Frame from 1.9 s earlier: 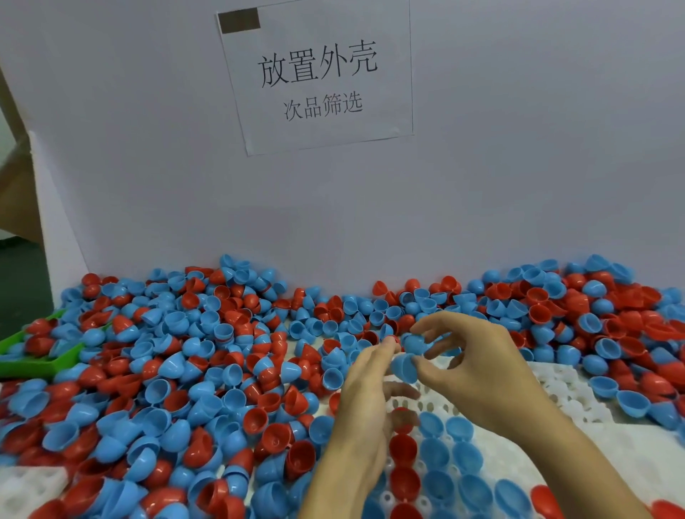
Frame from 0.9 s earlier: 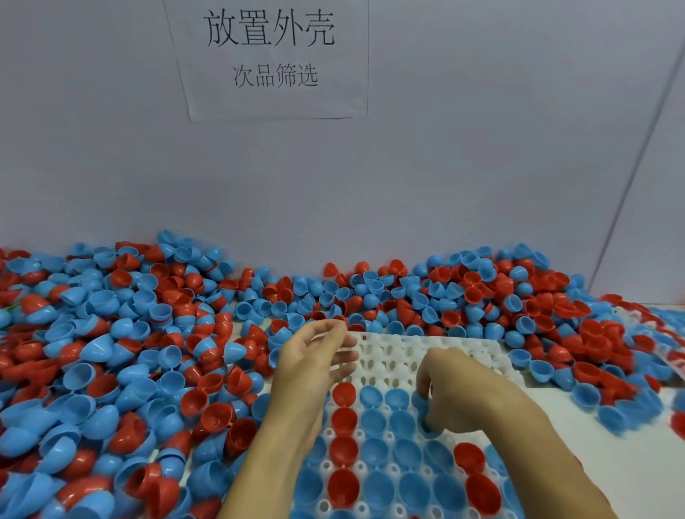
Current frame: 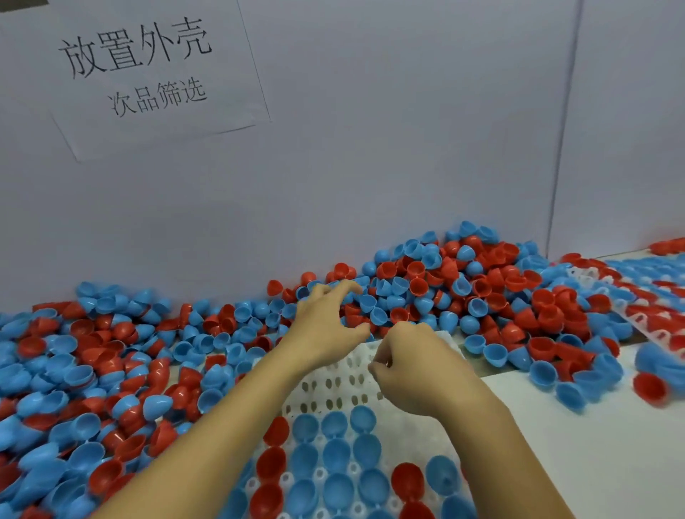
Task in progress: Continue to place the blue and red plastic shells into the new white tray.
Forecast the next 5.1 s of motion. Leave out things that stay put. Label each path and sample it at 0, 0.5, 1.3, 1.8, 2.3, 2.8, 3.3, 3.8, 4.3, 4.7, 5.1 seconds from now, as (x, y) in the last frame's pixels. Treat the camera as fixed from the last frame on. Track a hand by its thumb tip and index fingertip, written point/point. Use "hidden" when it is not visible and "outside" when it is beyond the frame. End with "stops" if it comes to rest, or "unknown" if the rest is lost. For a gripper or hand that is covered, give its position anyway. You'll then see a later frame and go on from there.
bunch of red and blue shells: hidden (335, 302) (327, 280) (303, 254) (292, 272) (249, 338) (234, 376) (231, 378) (242, 381) stops
red plastic shell: hidden hidden hidden hidden hidden (284, 312) (259, 367) (246, 372) (268, 383) (284, 354) (377, 411)
left hand: (368, 322)/(364, 287) (378, 323)/(360, 274) (327, 297)/(335, 276) (308, 277)/(313, 251) (304, 256)/(302, 247) (247, 297)/(239, 281) (247, 346)/(228, 318) (240, 338)/(214, 323) (261, 341)/(238, 323) (251, 344)/(235, 322) (241, 339)/(225, 323)
right hand: (373, 359)/(380, 368) (388, 321)/(388, 337) (376, 322)/(372, 339) (370, 323)/(364, 342) (368, 324)/(360, 333) (332, 294)/(319, 304) (281, 364)/(275, 339) (282, 372)/(272, 355) (295, 373)/(274, 373) (308, 340)/(294, 343) (385, 401)/(374, 404)

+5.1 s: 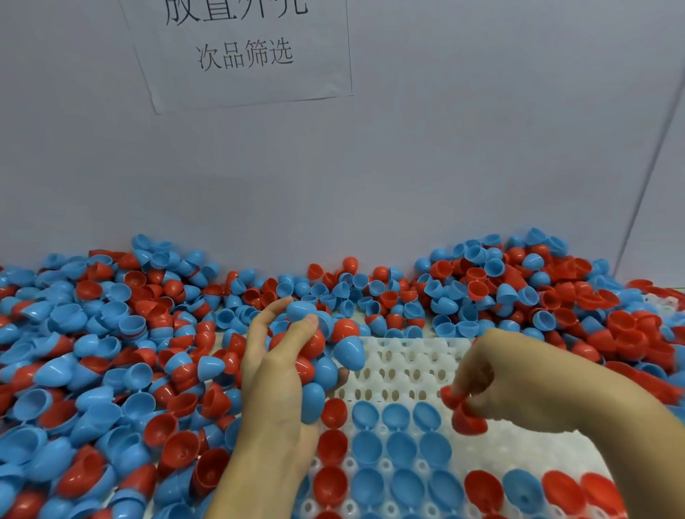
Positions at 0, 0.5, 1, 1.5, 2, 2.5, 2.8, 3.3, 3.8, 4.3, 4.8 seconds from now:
bunch of red and blue shells: (317, 355) (321, 353) (333, 353) (347, 355) (345, 356) (342, 357) (318, 355) (321, 355) (308, 345) (300, 344) (325, 355)
red plastic shell: (462, 411) (464, 436) stops
red plastic shell: (345, 331) (349, 330) (366, 327) (376, 320) (385, 314) (398, 295) (367, 323) (352, 323) (328, 339) (325, 344) (488, 369)
blue plastic shell: (349, 353) (354, 352) (368, 350) (385, 354) (375, 343) (371, 342) (339, 331) (347, 341) stops
left hand: (315, 313)/(299, 293) (317, 311)/(302, 290) (335, 318)/(321, 293) (364, 326)/(348, 290) (355, 324)/(340, 292) (349, 323)/(338, 299) (310, 314)/(295, 302) (313, 312)/(299, 301) (317, 321)/(303, 311) (310, 322)/(294, 307) (319, 321)/(306, 307)
right hand: (456, 401)/(444, 403) (457, 427)/(452, 426) (464, 427)/(447, 422) (376, 323)/(376, 316) (406, 287)/(388, 306) (410, 280)/(415, 278) (384, 310)/(388, 306) (366, 306)/(379, 307) (347, 315)/(355, 324) (324, 348)/(314, 342) (465, 375)/(476, 373)

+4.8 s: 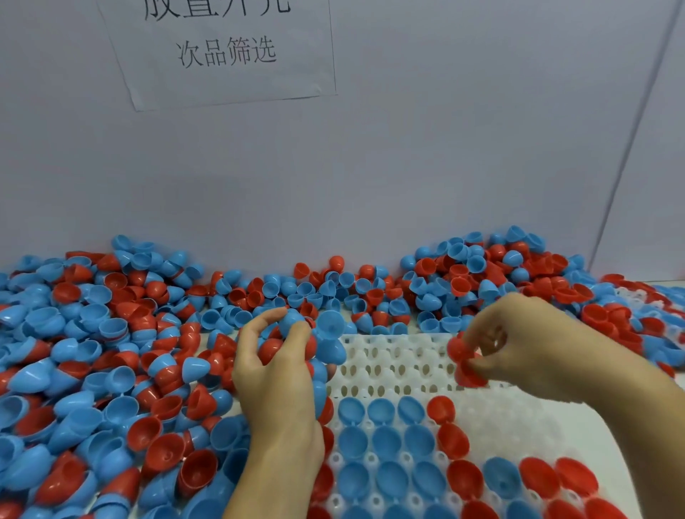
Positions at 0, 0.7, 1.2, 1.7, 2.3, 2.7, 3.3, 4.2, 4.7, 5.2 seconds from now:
bunch of red and blue shells: (311, 353) (313, 352) (312, 352) (313, 354) (295, 349) (293, 348) (316, 356) (339, 355) (349, 356) (345, 357)
red plastic shell: (466, 362) (479, 427) stops
red plastic shell: (467, 350) (467, 350) (466, 346) (419, 318) (315, 355) (311, 359) (517, 403) (518, 432) stops
blue plastic shell: (331, 337) (334, 337) (334, 336) (333, 337) hidden hidden (337, 340) (367, 342) (381, 338) (377, 334)
left hand: (305, 320)/(292, 306) (307, 315)/(293, 304) (309, 317)/(295, 302) (308, 316)/(296, 303) (302, 317)/(291, 307) (303, 319)/(294, 309) (311, 318)/(302, 307) (338, 314)/(331, 302) (359, 316)/(349, 298) (354, 317)/(347, 300)
right hand: (447, 369)/(457, 366) (469, 414)/(459, 407) (482, 375)/(467, 373) (437, 321)/(416, 324) (313, 337)/(321, 354) (322, 367)/(305, 360) (511, 404)/(497, 400) (418, 329)/(414, 327) (383, 307)/(391, 303) (387, 304)/(385, 302)

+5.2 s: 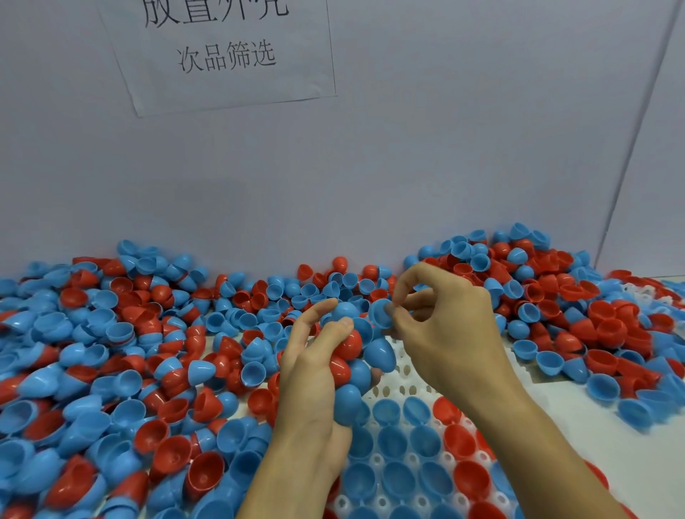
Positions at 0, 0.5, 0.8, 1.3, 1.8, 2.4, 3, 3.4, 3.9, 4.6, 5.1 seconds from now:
bunch of red and blue shells: (349, 357) (350, 356) (353, 358) (350, 358) (350, 357) (363, 351) (367, 359) (356, 359) (345, 351) (341, 351) (356, 355)
blue plastic shell: (380, 334) (375, 344) (398, 317) (557, 407) (551, 426) stops
red plastic shell: hidden hidden hidden hidden hidden (397, 302) (394, 310) (384, 316) (373, 313) (366, 304) (388, 315)
left hand: (358, 318)/(350, 300) (359, 322)/(351, 297) (359, 321)/(354, 299) (352, 317)/(347, 298) (357, 319)/(348, 295) (385, 332)/(368, 290) (395, 326)/(384, 288) (372, 320)/(377, 308) (346, 306)/(355, 312) (345, 305)/(357, 306) (382, 317)/(372, 311)
right hand: (391, 304)/(388, 302) (366, 319)/(376, 336) (400, 312)/(396, 330) (548, 407)/(536, 396) (552, 427)/(524, 412) (425, 302)/(417, 287) (378, 312)/(374, 300) (383, 329)/(376, 297) (386, 335)/(372, 318) (389, 306)/(377, 292) (398, 312)/(382, 291)

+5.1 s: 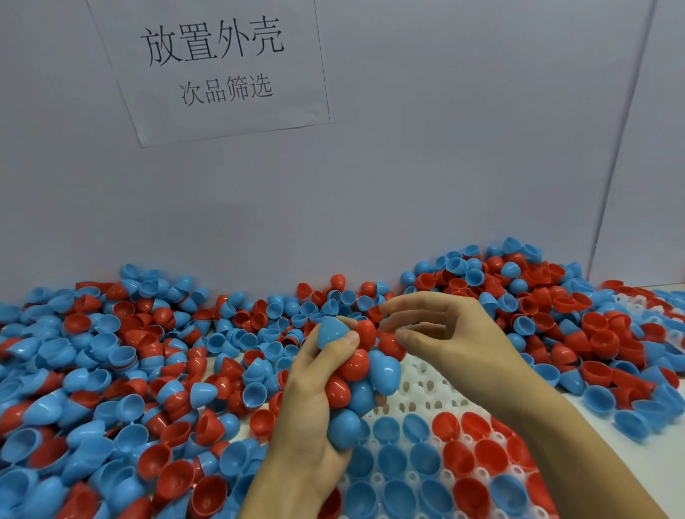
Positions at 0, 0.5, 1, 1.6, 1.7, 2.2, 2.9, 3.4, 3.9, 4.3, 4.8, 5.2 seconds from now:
bunch of red and blue shells: (354, 375) (355, 375) (340, 377) (311, 375) (312, 374) (304, 374) (231, 367) (245, 363) (295, 358) (305, 363) (287, 376) (284, 381)
red plastic shell: (383, 335) (397, 341) (362, 316) (336, 323) (335, 325) (322, 353) (301, 378) (304, 402) stops
blue plastic shell: hidden hidden hidden hidden hidden hidden (201, 341) (218, 330) (309, 329) (332, 312) (303, 330) (316, 342)
left hand: (378, 338)/(368, 332) (381, 340)/(367, 333) (342, 333)/(343, 330) (310, 337)/(312, 337) (309, 336)/(314, 333) (311, 334)/(314, 330) (226, 327)/(227, 333) (249, 317)/(249, 321) (333, 340)/(326, 316) (323, 333)/(309, 305) (292, 322)/(291, 308) (304, 326)/(311, 311)
right hand: (394, 331)/(378, 311) (389, 327)/(382, 310) (355, 303)/(357, 280) (332, 328)/(346, 325) (318, 337)/(334, 342) (323, 359)/(321, 354) (310, 369)/(311, 370) (306, 346)/(295, 341) (290, 326)/(292, 326) (339, 298)/(333, 300) (312, 328)/(301, 326) (311, 341)/(303, 324)

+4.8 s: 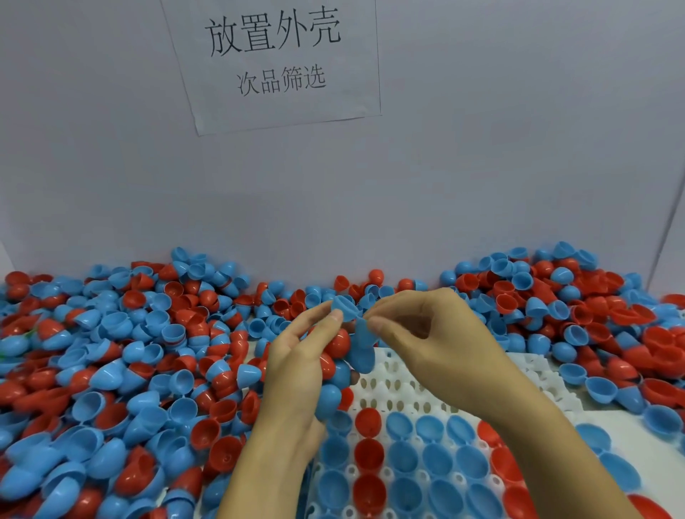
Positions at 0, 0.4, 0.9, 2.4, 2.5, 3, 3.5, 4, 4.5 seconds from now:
bunch of red and blue shells: (335, 365) (336, 370) (307, 355) (329, 354) (331, 354) (346, 360) (347, 379) (350, 401) (321, 369)
blue plastic shell: (354, 321) (368, 334) (370, 379) (367, 389) stops
blue plastic shell: hidden hidden (323, 342) (353, 314) (358, 313) (392, 296) (362, 308) (376, 335) (394, 389)
left hand: (342, 312)/(340, 299) (358, 317)/(362, 302) (296, 308)/(301, 301) (342, 314)/(341, 291) (351, 316)/(343, 292) (366, 319)/(361, 297) (372, 318)/(379, 318) (375, 340)/(394, 350) (321, 312)/(333, 314)
right hand: (365, 319)/(354, 317) (363, 333)/(355, 315) (372, 368)/(369, 363) (353, 319)/(350, 310) (363, 309)/(351, 314) (396, 288)/(394, 277) (381, 291)/(368, 288) (386, 336)/(364, 328) (403, 380)/(396, 381)

